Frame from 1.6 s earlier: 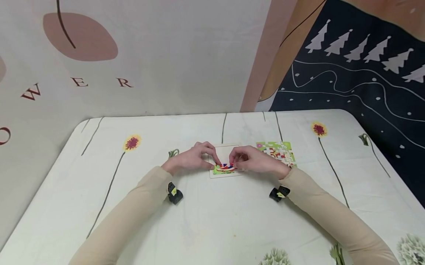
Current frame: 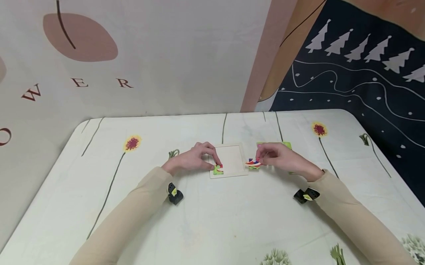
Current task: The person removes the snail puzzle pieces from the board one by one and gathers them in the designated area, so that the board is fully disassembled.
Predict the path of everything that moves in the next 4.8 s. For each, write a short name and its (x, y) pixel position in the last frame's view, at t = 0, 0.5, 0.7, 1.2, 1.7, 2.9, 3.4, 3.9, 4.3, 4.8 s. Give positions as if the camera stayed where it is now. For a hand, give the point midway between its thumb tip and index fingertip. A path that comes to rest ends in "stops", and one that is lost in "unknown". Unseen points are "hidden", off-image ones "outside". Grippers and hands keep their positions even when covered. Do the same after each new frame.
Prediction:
red, white and blue striped puzzle piece: (253, 164) (264, 166) (269, 166) (276, 167) stops
left hand: (211, 167) (211, 167) (211, 167) (211, 167) (211, 167) (211, 165) (208, 154) stops
right hand: (254, 160) (263, 161) (268, 162) (275, 163) (278, 164) (273, 163) (251, 162) (229, 166) (217, 167) (214, 166)

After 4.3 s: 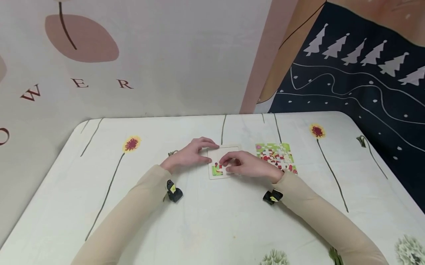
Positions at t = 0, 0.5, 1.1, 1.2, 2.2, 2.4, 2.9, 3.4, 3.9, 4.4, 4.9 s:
green corner puzzle piece: (217, 170) (217, 170) (217, 170) (217, 170) (224, 170) (227, 169) (234, 167) (242, 167) (251, 167) (261, 168) (264, 170)
right hand: (217, 168) (213, 167) (215, 165) (214, 165) (218, 165) (222, 164) (231, 160) (239, 160) (248, 161) (257, 163) (259, 163)

